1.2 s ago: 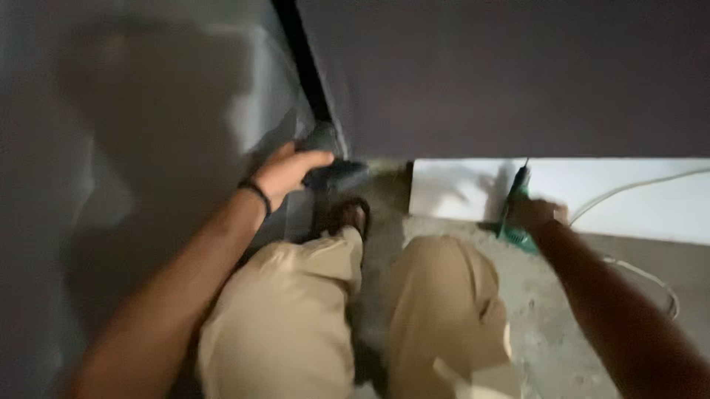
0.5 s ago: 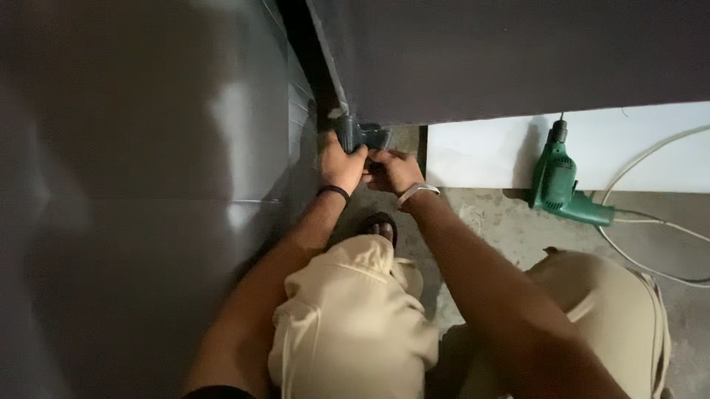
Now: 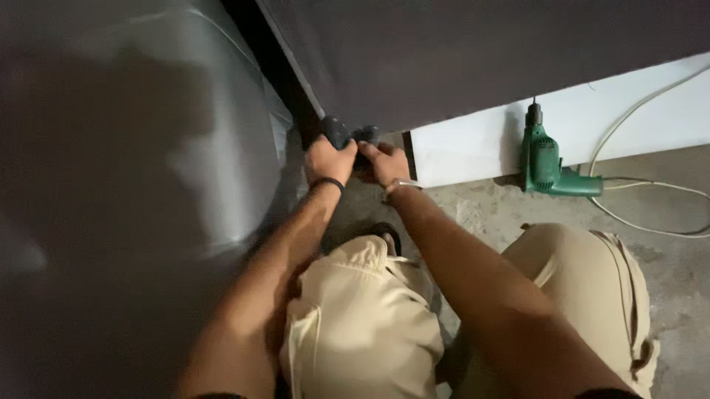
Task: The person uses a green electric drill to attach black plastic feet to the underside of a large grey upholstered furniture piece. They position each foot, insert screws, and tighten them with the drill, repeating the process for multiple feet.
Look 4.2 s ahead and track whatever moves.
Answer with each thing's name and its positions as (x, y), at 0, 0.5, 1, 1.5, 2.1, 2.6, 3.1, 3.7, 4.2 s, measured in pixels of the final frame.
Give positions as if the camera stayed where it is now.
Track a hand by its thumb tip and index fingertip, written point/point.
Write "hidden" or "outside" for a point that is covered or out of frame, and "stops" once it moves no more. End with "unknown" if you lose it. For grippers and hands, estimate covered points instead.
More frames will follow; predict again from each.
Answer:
green electric drill: (545, 162) (545, 162) (545, 162) (545, 162) (545, 162) (545, 162) (545, 187) (465, 200) (322, 310)
left hand: (352, 142)/(331, 146) (353, 148)/(333, 154) (355, 145)/(336, 150) (355, 146)/(334, 149) (354, 146)/(330, 144) (345, 145)/(319, 137) (339, 138)/(314, 127) (349, 139)/(323, 129) (346, 145)/(325, 129)
right hand: (363, 144)/(367, 150) (365, 141)/(365, 147) (366, 140)/(361, 146) (366, 142)/(364, 148) (364, 143)/(362, 144) (399, 166)/(410, 158) (555, 238)/(572, 213) (503, 214)/(520, 198) (386, 305)/(402, 272)

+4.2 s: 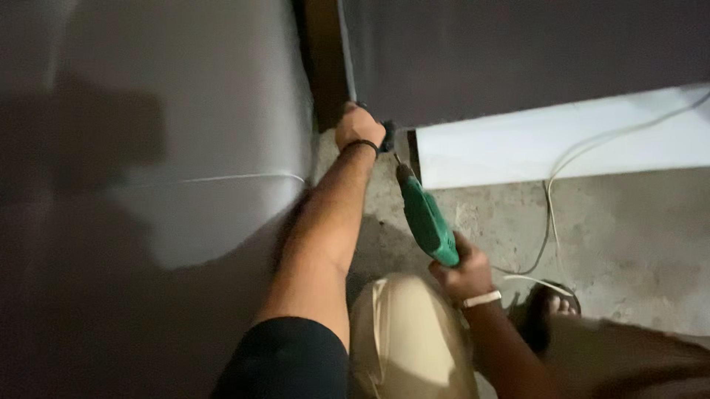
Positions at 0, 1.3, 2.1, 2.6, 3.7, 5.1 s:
green electric drill: (428, 222) (425, 212) (408, 192) (406, 186) (402, 186) (399, 162)
left hand: (375, 125)/(353, 111) (377, 119)/(356, 107) (375, 115)/(352, 111) (374, 113)/(350, 108) (368, 113)/(343, 107) (368, 100)/(355, 106)
right hand: (433, 263)/(443, 232) (423, 257)/(430, 236) (415, 245)/(419, 222) (414, 240)/(419, 219) (404, 236)/(415, 208) (400, 230)/(404, 206)

